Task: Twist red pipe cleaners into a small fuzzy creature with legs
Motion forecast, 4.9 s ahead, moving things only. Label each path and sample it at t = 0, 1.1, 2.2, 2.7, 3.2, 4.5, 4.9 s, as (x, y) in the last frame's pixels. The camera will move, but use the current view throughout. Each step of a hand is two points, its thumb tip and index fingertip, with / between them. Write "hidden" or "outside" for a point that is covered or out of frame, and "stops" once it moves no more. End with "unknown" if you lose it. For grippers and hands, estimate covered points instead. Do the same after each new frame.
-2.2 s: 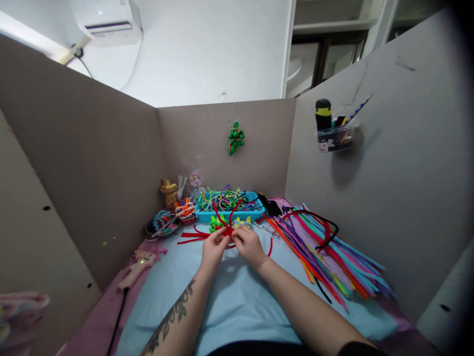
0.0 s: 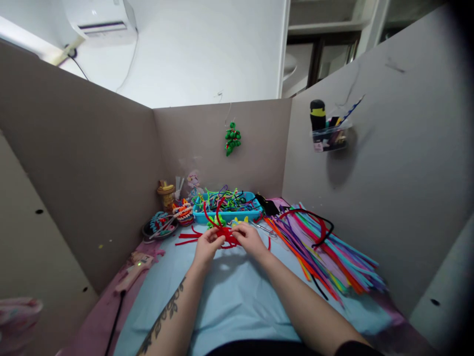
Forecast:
red pipe cleaner creature: (224, 232) (200, 224) (220, 230) (221, 230) (219, 231) (215, 231) (221, 230)
left hand: (226, 237)/(221, 230) (205, 226)/(197, 224) (223, 236)/(217, 229) (224, 234)/(217, 231) (221, 233)/(215, 231) (219, 233)/(212, 230) (226, 237)/(218, 232)
right hand: (234, 232)/(231, 234) (251, 226)/(249, 228) (227, 236)/(228, 236) (230, 246)/(235, 219) (231, 241)/(233, 217) (227, 254)/(218, 250) (230, 235)/(225, 234)

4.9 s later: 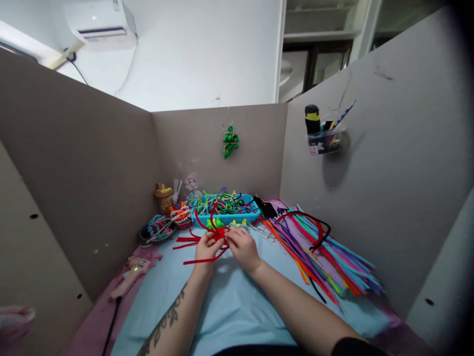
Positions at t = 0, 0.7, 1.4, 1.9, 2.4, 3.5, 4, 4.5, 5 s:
left hand: (224, 240)/(216, 235) (223, 239)/(215, 234) (223, 238)/(217, 233) (221, 236)/(212, 233) (214, 234)/(207, 232) (215, 234)/(210, 232) (221, 237)/(216, 233) (222, 238)/(216, 234) (222, 237)/(220, 233)
right hand: (229, 238)/(223, 237) (227, 240)/(223, 241) (231, 238)/(227, 238) (221, 253)/(213, 254) (227, 249)/(220, 238) (219, 254)/(213, 255) (233, 230)/(232, 231) (226, 238)/(228, 235) (229, 233)/(229, 239)

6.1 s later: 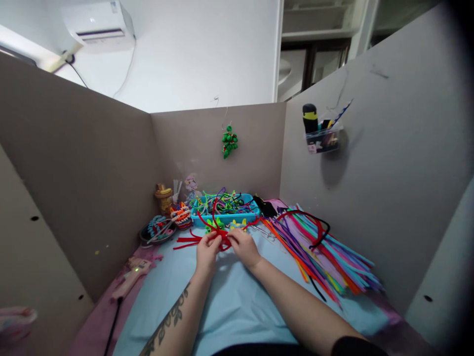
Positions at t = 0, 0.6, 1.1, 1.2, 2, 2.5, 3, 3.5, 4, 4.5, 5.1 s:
left hand: (222, 237)/(217, 234) (226, 239)/(220, 234) (226, 238)/(220, 234) (226, 239)/(221, 234) (222, 237)/(215, 232) (227, 239)/(222, 232) (228, 242)/(224, 233) (226, 240)/(224, 234) (223, 244)/(225, 237) stops
right hand: (230, 238)/(224, 238) (229, 236)/(230, 240) (233, 233)/(231, 235) (233, 233)/(232, 235) (229, 235)/(229, 235) (229, 234)/(231, 237) (231, 231)/(230, 236) (230, 234)/(232, 240) stops

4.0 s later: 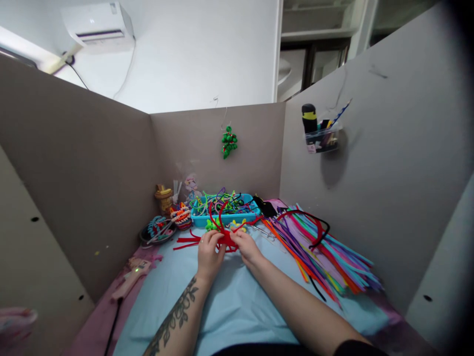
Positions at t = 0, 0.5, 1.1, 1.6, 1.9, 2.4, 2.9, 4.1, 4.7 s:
red pipe cleaner creature: (225, 236) (226, 237) (226, 235) (224, 233) (224, 232) (224, 232) (229, 229) (214, 235) (214, 234)
left hand: (223, 244)/(224, 237) (224, 243)/(227, 240) (223, 242)/(226, 237) (224, 238)/(225, 243) (224, 238)/(224, 246) (225, 238)/(224, 240) (224, 238)/(219, 237) (213, 236)/(211, 231) (213, 236)/(211, 231)
right hand: (230, 232)/(231, 239) (229, 233)/(232, 242) (231, 231)/(234, 241) (230, 234)/(231, 239) (230, 235)/(230, 239) (230, 234)/(230, 240) (235, 229)/(234, 238) (245, 231)/(242, 223) (243, 224)/(239, 223)

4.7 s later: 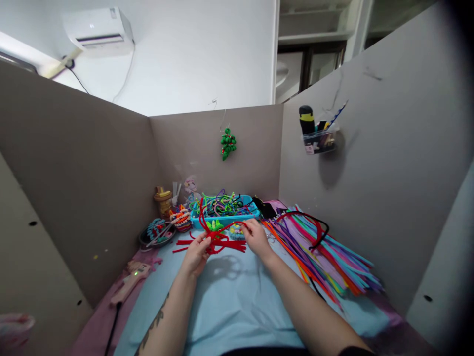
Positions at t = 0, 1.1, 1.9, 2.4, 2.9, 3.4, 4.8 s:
red pipe cleaner creature: (213, 236) (220, 239) (213, 236) (203, 236) (213, 234) stops
left hand: (212, 238)/(211, 233) (220, 244)/(216, 236) (215, 237)/(209, 233) (207, 234)/(202, 232) (213, 237)/(207, 233) (213, 236)/(207, 234) (217, 238)/(209, 235)
right hand: (243, 226)/(239, 225) (227, 242)/(231, 244) (224, 250)/(220, 240) (215, 275)/(207, 272) (222, 241)/(225, 246) (225, 240)/(225, 244) (230, 240)/(227, 237)

